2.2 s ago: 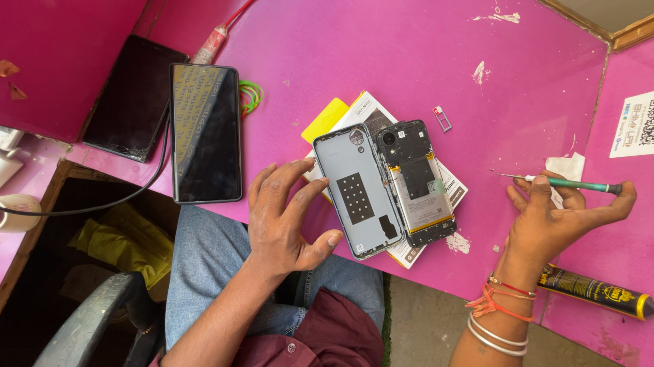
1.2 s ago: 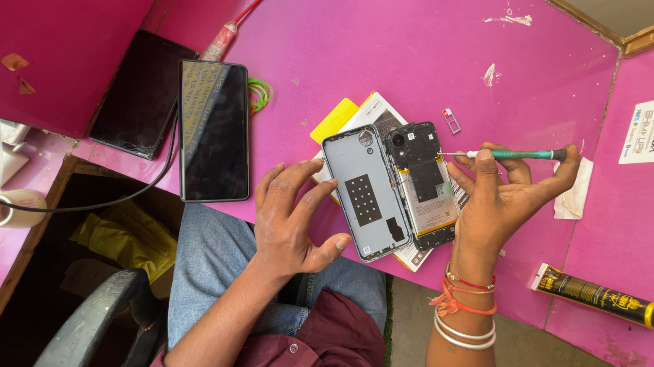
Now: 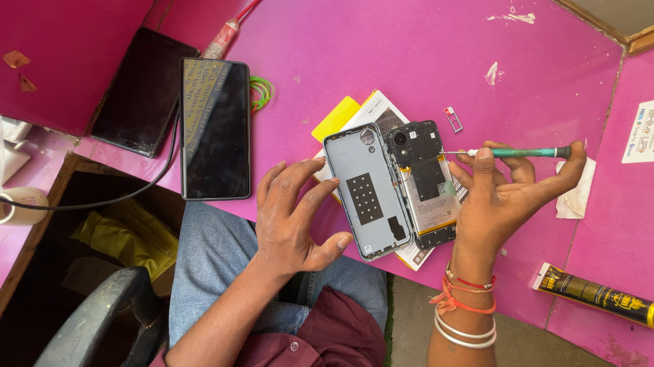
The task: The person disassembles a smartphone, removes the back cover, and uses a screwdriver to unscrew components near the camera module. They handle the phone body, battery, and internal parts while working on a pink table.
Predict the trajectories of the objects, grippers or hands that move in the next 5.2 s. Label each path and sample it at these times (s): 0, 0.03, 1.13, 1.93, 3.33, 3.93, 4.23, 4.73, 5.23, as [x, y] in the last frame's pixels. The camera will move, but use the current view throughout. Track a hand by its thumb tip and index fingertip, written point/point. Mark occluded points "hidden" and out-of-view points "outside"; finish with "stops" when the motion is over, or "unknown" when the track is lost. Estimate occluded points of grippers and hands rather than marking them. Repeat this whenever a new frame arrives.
green and white precision screwdriver: [509, 152] [509, 151] [581, 190] [603, 202] [494, 134] [471, 137] [464, 136] [454, 138] [457, 135]
left hand: [353, 235]/[332, 182] [353, 235]/[333, 181] [355, 238]/[334, 185] [361, 240]/[340, 187] [362, 240]/[340, 185] [362, 239]/[338, 184] [359, 238]/[338, 183] [360, 234]/[338, 178] [399, 170]/[398, 138]
right hand: [482, 152]/[573, 146] [481, 151]/[574, 144] [554, 191]/[645, 198] [568, 201]/outside [463, 134]/[562, 115] [441, 138]/[537, 119] [435, 139]/[526, 119] [427, 143]/[510, 123] [428, 143]/[511, 123]

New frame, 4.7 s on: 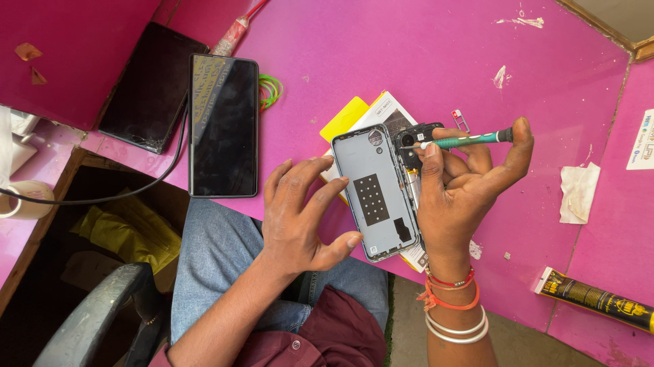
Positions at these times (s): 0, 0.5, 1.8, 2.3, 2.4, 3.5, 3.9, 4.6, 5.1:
green and white precision screwdriver: [460, 142] [463, 139] [505, 162] [534, 209] [537, 209] [468, 133] [452, 136] [431, 133] [456, 138]
left hand: [365, 234]/[344, 179] [406, 173]/[404, 140] [416, 168]/[407, 155] [434, 222]/[422, 200] [433, 225]/[421, 204] [360, 208]/[344, 170] [353, 207]/[338, 171] [346, 206]/[333, 173] [344, 207]/[334, 174]
right hand: [433, 146]/[517, 129] [434, 146]/[517, 129] [476, 161]/[596, 155] [502, 215]/[639, 202] [506, 215]/[639, 204] [441, 146]/[530, 124] [428, 146]/[505, 126] [412, 139]/[473, 109] [432, 143]/[525, 126]

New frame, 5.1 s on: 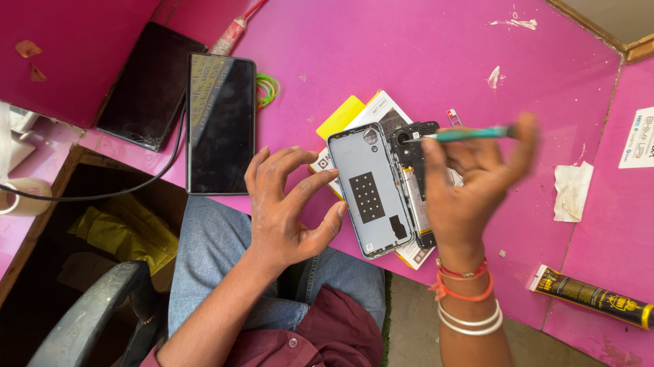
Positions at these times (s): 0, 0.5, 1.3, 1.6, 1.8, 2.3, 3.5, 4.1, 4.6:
green and white precision screwdriver: [462, 135] [588, 210] [591, 207] [581, 182] [550, 142] [513, 111] [495, 112] stops
left hand: [343, 208]/[333, 173] [345, 209]/[336, 176] [346, 206]/[338, 173] [346, 202]/[338, 168] [347, 197]/[339, 163] [351, 194]/[343, 159] [355, 196]/[345, 161] stops
right hand: [436, 141]/[537, 121] [553, 212]/[652, 230] [554, 210]/[649, 226] [547, 178]/[638, 192] [522, 135]/[613, 140] [490, 105]/[574, 98] [465, 110]/[552, 91] [465, 112]/[556, 92] [464, 116]/[559, 95]

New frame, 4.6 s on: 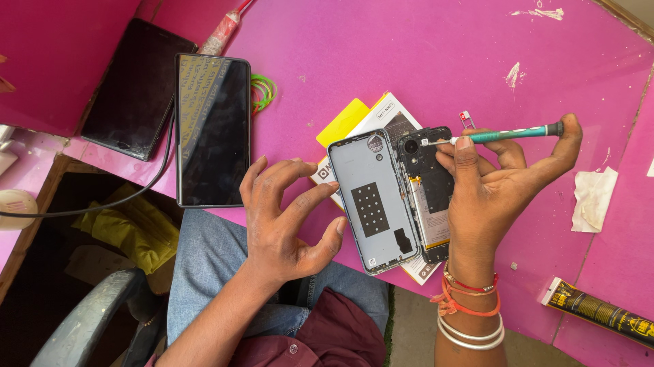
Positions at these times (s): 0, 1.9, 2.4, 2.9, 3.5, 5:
green and white precision screwdriver: [499, 135] hidden [369, 124] [316, 243] [303, 244] [407, 133]
left hand: [342, 223]/[332, 186] [8, 255]/outside [126, 252]/[139, 251] [239, 234]/[249, 239] [245, 230]/[258, 232] [305, 194]/[297, 184]

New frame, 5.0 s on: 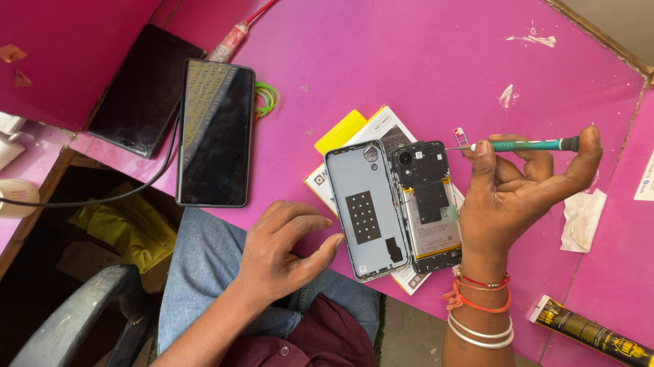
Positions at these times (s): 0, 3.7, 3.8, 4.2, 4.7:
green and white precision screwdriver: [516, 146] [568, 164] [581, 177] [582, 279] [538, 339]
right hand: [481, 153]/[575, 144] [542, 173]/[563, 165] [553, 183]/[601, 181] [534, 275]/outside [509, 332]/[651, 355]

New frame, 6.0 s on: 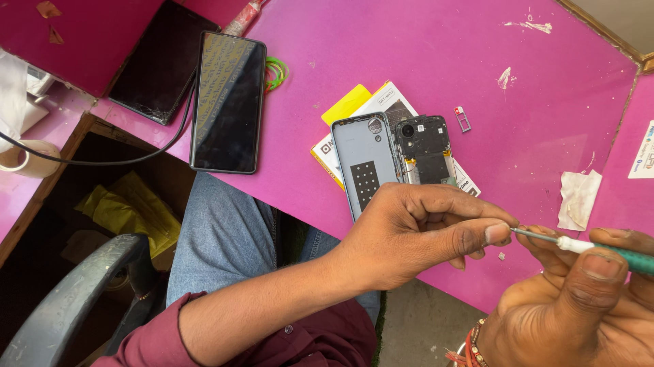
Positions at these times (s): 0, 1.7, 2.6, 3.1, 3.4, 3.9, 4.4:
green and white precision screwdriver: [623, 256] [532, 252] [428, 310] [496, 281] [487, 316] [477, 318] [454, 263]
right hand: [536, 260]/[637, 281] [502, 240]/[612, 241] [383, 282]/[485, 253] [500, 283]/[506, 244] [499, 322]/[521, 299] [471, 315]/[495, 295] [432, 257]/[538, 257]

